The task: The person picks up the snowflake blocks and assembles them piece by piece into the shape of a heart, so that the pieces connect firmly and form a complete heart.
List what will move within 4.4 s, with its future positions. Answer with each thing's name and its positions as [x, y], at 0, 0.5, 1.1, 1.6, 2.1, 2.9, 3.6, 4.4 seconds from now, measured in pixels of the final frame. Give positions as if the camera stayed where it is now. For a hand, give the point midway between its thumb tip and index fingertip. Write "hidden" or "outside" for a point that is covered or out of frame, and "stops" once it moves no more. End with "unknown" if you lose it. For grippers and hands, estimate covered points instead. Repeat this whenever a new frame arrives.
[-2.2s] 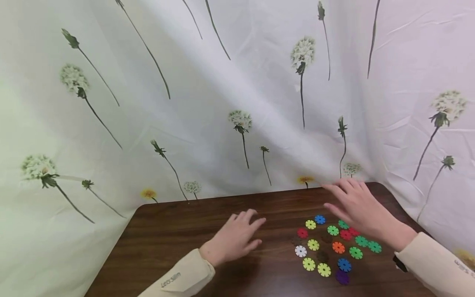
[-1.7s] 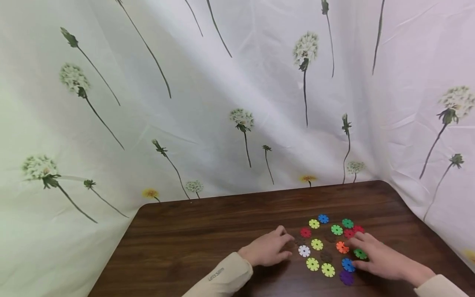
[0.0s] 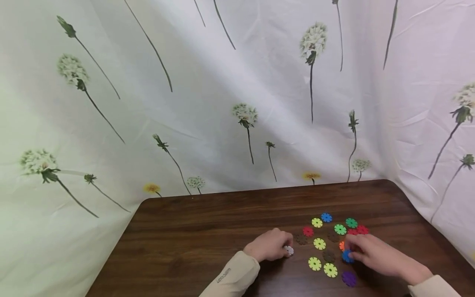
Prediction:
white snowflake block: [289, 251] [268, 221] [260, 204] [262, 200] [265, 201] stops
blue snowflake block: [347, 257] [324, 219] [292, 199] [283, 198] [278, 201] stops
left hand: [279, 250] [261, 222] [254, 205] [254, 202] [257, 204] [259, 204] [258, 205] [261, 202]
right hand: [335, 253] [314, 217] [285, 196] [276, 196] [272, 198] stops

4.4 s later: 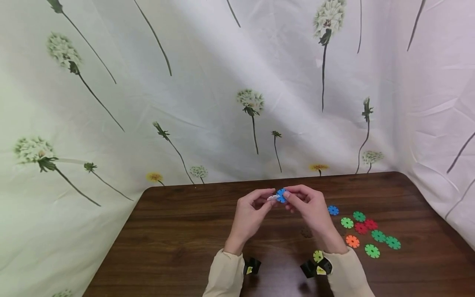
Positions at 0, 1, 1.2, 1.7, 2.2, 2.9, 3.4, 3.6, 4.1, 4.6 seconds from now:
white snowflake block: [272, 197] [265, 193] [264, 192] [263, 192] [263, 192] [263, 192] [261, 191] [261, 191] [262, 192] [265, 192]
blue snowflake block: [282, 196] [276, 191] [274, 190] [274, 190] [274, 190] [274, 190] [272, 189] [272, 189] [273, 190] [276, 193]
brown snowflake block: [306, 233] [306, 233] [306, 233] [306, 233] [306, 233] [304, 230] [304, 231] [303, 232] [302, 232] [297, 206]
left hand: [266, 196] [259, 195] stops
right hand: [275, 192] [296, 197] [296, 209] [294, 228] [293, 232] [291, 232] [294, 233] [295, 235] [293, 233] [286, 207]

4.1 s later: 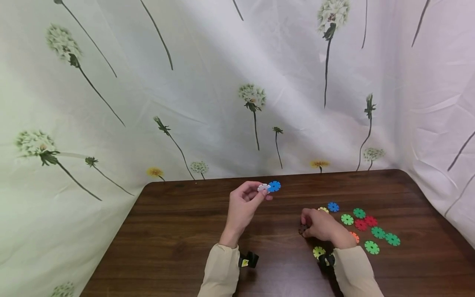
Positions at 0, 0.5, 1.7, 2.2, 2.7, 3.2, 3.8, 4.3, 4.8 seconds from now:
white snowflake block: [263, 188] [266, 189] [274, 193] [276, 196] [277, 196] [278, 196] [280, 191] [279, 195] [278, 197]
brown snowflake block: [303, 229] [298, 203] [289, 193] [285, 194] stops
left hand: [257, 190] [257, 189] [265, 195] [266, 197] [267, 198] [267, 199] [268, 192] [269, 196] [269, 198]
right hand: [294, 229] [287, 204] [282, 194] [279, 195] [278, 196] [276, 198] [280, 195] stops

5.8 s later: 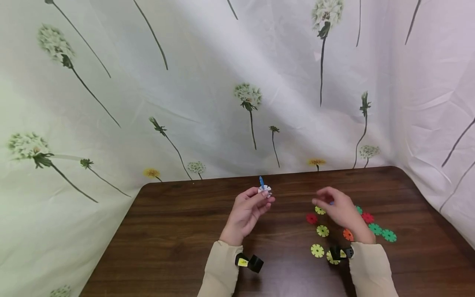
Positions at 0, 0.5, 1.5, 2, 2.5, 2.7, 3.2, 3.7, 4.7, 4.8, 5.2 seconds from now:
red snowflake block: [312, 219] [312, 219] [308, 214] [298, 191] [291, 189] [290, 188] [285, 190] [283, 192] [282, 193] stops
right hand: [304, 198] [301, 219] [298, 211] [290, 190] [284, 187] [283, 188] [279, 189] [276, 190] stops

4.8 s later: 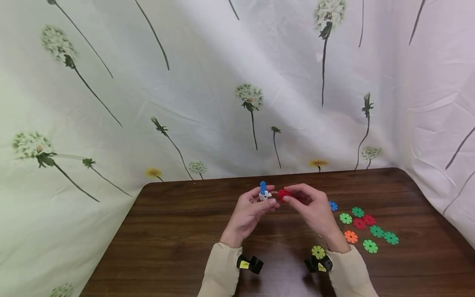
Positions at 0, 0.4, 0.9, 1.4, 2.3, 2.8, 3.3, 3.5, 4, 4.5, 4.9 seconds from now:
white snowflake block: [266, 195] [267, 196] [262, 195] [261, 194] [262, 195] [262, 195] [260, 196] [261, 197] [261, 201] [265, 208] [265, 208]
blue snowflake block: [263, 187] [263, 189] [258, 188] [258, 188] [257, 189] [258, 190] [255, 190] [255, 191] [253, 192] [254, 198] [254, 198]
red snowflake block: [283, 195] [283, 197] [280, 194] [279, 193] [279, 193] [279, 194] [277, 191] stops
yellow snowflake block: hidden hidden [321, 210] [321, 210] [319, 213] [319, 213] [311, 203] [307, 195] [292, 195] [286, 195] [285, 195]
left hand: [264, 194] [265, 193] [261, 190] [260, 189] [260, 189] [260, 190] [258, 188] [258, 190] [257, 187] [262, 188] [263, 189]
right hand: [276, 194] [277, 193] [311, 179] [313, 208] [312, 214] [311, 212] [305, 202] [300, 197] [286, 197] [280, 199] [279, 198]

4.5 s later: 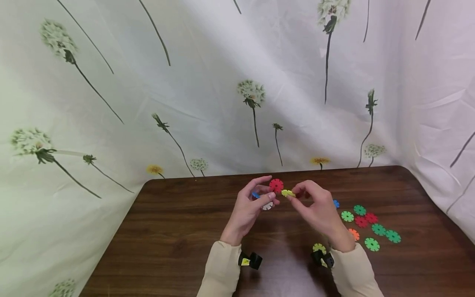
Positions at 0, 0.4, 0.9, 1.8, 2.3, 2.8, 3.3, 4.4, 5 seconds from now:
yellow snowflake block: [288, 193] [287, 193] [284, 192] [285, 192] [283, 191] [282, 191] [282, 191] [280, 190] [278, 187]
blue snowflake block: [336, 204] [336, 204] [336, 204] [336, 204] [336, 204] [336, 204] [332, 205] [315, 197] [296, 194]
right hand: [282, 197] [281, 196] [277, 195] [276, 194] [319, 177] [325, 200] [323, 206] [308, 196] [287, 192]

